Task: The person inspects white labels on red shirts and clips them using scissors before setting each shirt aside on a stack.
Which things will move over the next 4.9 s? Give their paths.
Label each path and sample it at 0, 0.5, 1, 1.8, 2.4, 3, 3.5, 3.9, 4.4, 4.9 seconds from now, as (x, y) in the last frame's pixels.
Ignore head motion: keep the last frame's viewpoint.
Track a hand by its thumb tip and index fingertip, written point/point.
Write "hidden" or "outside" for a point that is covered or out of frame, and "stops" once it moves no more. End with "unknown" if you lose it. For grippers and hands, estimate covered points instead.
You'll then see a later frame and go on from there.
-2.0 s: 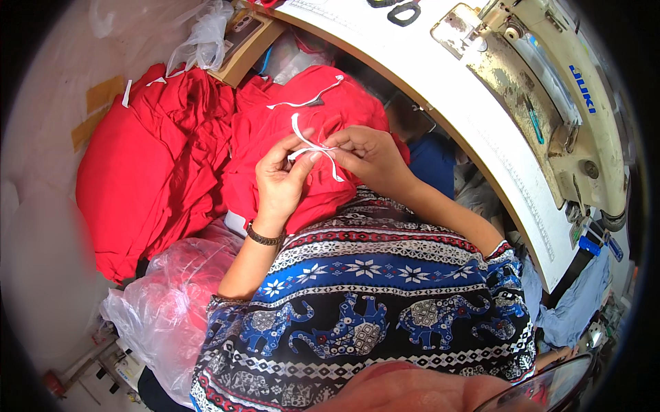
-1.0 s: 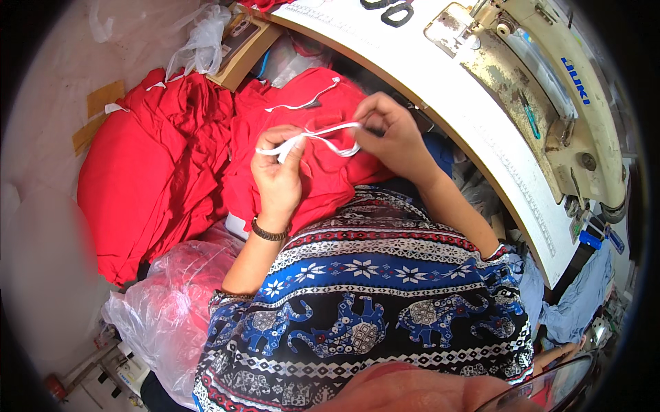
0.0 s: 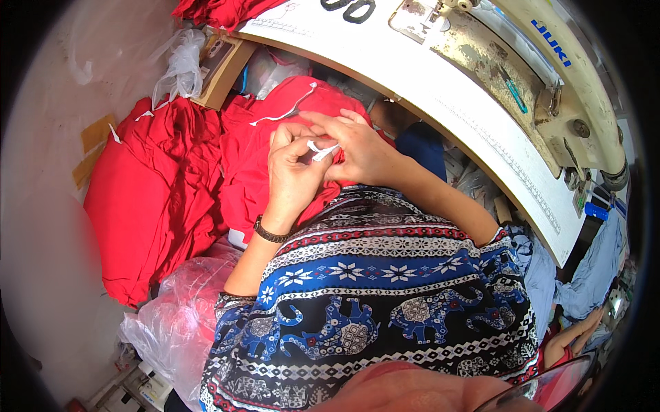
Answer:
black-handled scissors: (353, 7) (353, 7) (353, 7) outside (268, 174) (294, 168) (344, 18) outside stops
red shirt with white neck tape: (318, 196) (319, 184) (322, 175) (318, 158) (311, 177) (317, 186) (311, 176) (350, 145) (315, 107) (230, 82)
left hand: (329, 154)/(328, 142) (329, 145)/(328, 135) (325, 131)/(325, 125) (341, 13)/outside (258, 201)/(253, 185) (273, 192)/(277, 173) (336, 29)/(315, 26) (337, 141)/(318, 134) (276, 124)/(273, 101) (35, 245)/(38, 220)
right hand: (321, 172)/(304, 118) (330, 151)/(320, 127) (335, 137)/(331, 136) (348, 126)/(338, 128) (340, 126)/(331, 127) (340, 141)/(331, 142) (354, 172)/(343, 156) (379, 116)/(364, 105) (362, 44)/(350, 25) unknown

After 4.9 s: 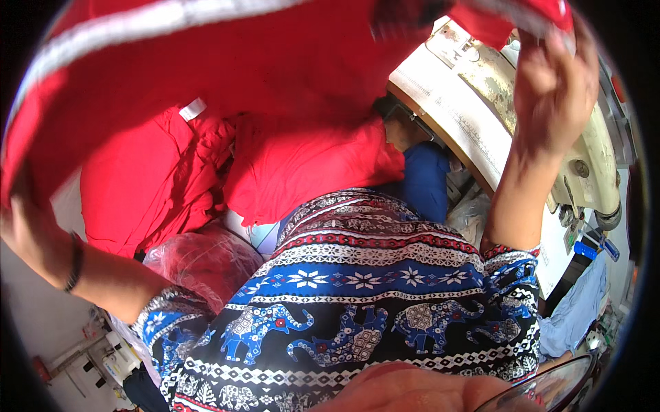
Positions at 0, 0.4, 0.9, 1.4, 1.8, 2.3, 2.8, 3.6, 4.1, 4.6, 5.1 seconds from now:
red shirt with white neck tape: (258, 67) (298, 170) (125, 192) (136, 187) (129, 169) stops
red shirt with white neck tape: (309, 165) (309, 165) (309, 165) (309, 165) (284, 160) (307, 159) (310, 189) (225, 130) (289, 165) (299, 167) (315, 166)
left hand: (21, 189)/(30, 163) (184, 222)/(181, 205) (223, 184)/(219, 173) (114, 151)/(115, 148) (364, 191)/(369, 182) (304, 122)/(324, 96) (285, 194)/(264, 197) (195, 64)/(206, 46) (268, 145)/(252, 144) (308, 132)/(312, 120) (329, 142)/(330, 126)
right hand: (559, 53)/(548, 12) (432, 117)/(422, 89) (389, 176)/(393, 156) (370, 149)/(364, 145) (359, 122)/(354, 112) (374, 173)/(356, 167) (334, 154)/(328, 144) (334, 103)/(332, 95) (351, 150)/(350, 131) (336, 133)/(334, 117) (342, 137)/(343, 109)

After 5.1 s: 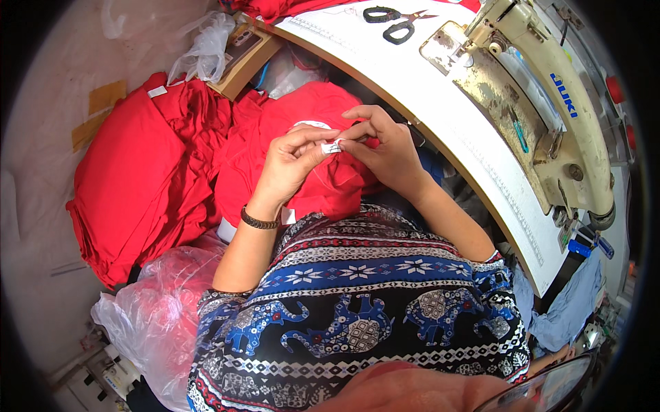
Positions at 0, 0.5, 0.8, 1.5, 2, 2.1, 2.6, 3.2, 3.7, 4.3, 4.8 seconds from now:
red shirt with white neck tape: (322, 175) (322, 179) (308, 158) (289, 153) (304, 158) (305, 159) (303, 158) (304, 154) (288, 117) (315, 167) (315, 170)
left hand: (332, 149)/(334, 133) (327, 158)/(330, 147) (334, 197)/(333, 193) (326, 196)/(330, 193) (318, 166)/(320, 159) (318, 167)/(319, 162) (317, 168)/(313, 151) (313, 164)/(311, 154) (253, 132)/(241, 121) (333, 147)/(332, 140) (328, 150)/(327, 145)
right hand: (345, 144)/(347, 117) (341, 151)/(348, 131) (365, 147)/(366, 143) (295, 109)/(303, 117) (335, 154)/(328, 141) (334, 154)/(328, 143) (333, 161)/(326, 156) (332, 168)/(333, 155) (324, 142)/(322, 120) (327, 169)/(328, 129) (330, 150)/(323, 135)

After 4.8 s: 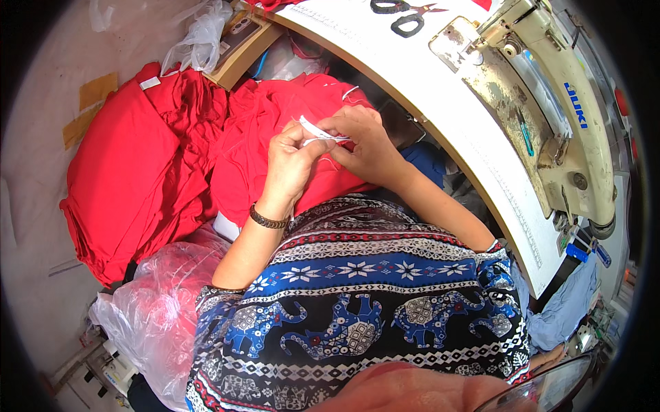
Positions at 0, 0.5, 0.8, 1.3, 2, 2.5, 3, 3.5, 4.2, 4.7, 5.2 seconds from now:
black-handled scissors: (405, 15) (405, 15) (405, 15) (405, 15) (405, 15) (353, 37) (292, 170) (298, 165) (385, 14) stops
red shirt with white neck tape: (315, 165) (320, 167) (320, 167) (319, 167) (322, 164) (314, 151) (299, 142) (302, 147) (321, 160) (301, 145) (195, 55)
left hand: (329, 145)/(328, 140) (333, 147)/(329, 144) (332, 142)/(326, 141) (327, 138)/(323, 137) (354, 64)/(344, 50) (329, 49)/(324, 42) (284, 198)/(280, 182) (295, 189)/(298, 178) (391, 74)/(374, 56) (216, 121)/(214, 117) (28, 182)/(20, 151)
right hand: (331, 145)/(324, 130) (335, 152)/(331, 141) (340, 145)/(338, 143) (337, 145)/(339, 144) (347, 134)/(341, 132) (360, 127)/(350, 126) (346, 128)/(337, 128) (345, 131)/(339, 132) (356, 147)/(354, 134) (350, 89)/(346, 79) unknown

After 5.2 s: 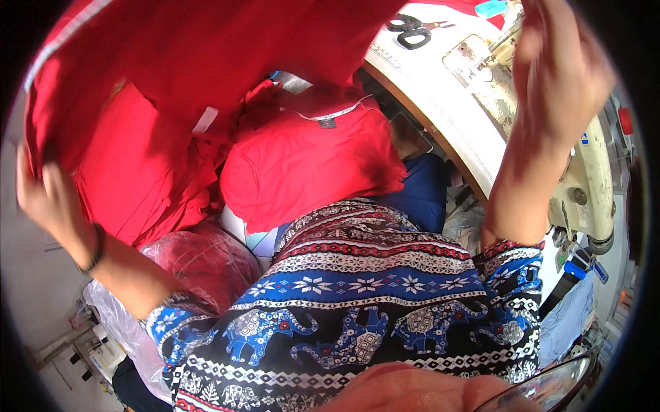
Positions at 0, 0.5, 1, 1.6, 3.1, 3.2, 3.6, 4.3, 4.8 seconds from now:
red shirt with white neck tape: (217, 51) (300, 164) (133, 164) (143, 164) (154, 152) stops
red shirt with white neck tape: (315, 165) (315, 165) (315, 165) (315, 165) (307, 158) (307, 157) (258, 78) (324, 161) (326, 176)
left hand: (40, 152)/(35, 121) (191, 188)/(194, 159) (205, 168)/(195, 167) (101, 120)/(110, 116) (305, 85)/(300, 86) (302, 79)/(296, 80) (187, 125)/(175, 78) (314, 165)/(316, 154) (342, 148)/(349, 141)
right hand: (544, 17)/outside (414, 126)/(420, 83) (405, 180)/(409, 165) (378, 154)/(369, 140) (325, 121)/(314, 94) (323, 120)/(309, 93) outside (358, 143)/(356, 134) (352, 150)/(354, 135)

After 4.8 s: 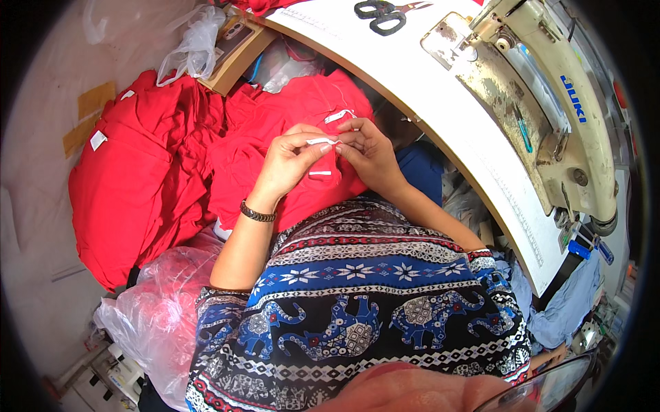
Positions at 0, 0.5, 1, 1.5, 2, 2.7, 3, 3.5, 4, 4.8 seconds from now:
black-handled scissors: (388, 14) (388, 14) (388, 14) (388, 14) (388, 14) (388, 14) (388, 14) (388, 14) (388, 14) (345, 43)
red shirt with white neck tape: (315, 175) (310, 149) (315, 173) (313, 177) (308, 172) (288, 157) (280, 159) (330, 169) (334, 166) (320, 160)
left hand: (326, 147)/(332, 139) (333, 170)/(336, 167) (325, 155)/(327, 146) (322, 159)/(320, 151) (304, 141)/(288, 140) (347, 143)/(326, 131) (343, 146)/(323, 136) (336, 135)/(321, 120) (340, 129)/(330, 112) (321, 60)/(314, 53)
right hand: (337, 148)/(338, 132) (352, 121)/(357, 113) (336, 151)/(334, 144) (337, 156)/(333, 156) (341, 163)/(341, 148) (336, 174)/(337, 113) (334, 168)/(328, 116) (345, 149)/(350, 134) (351, 142)/(349, 140) (370, 135)/(362, 133)

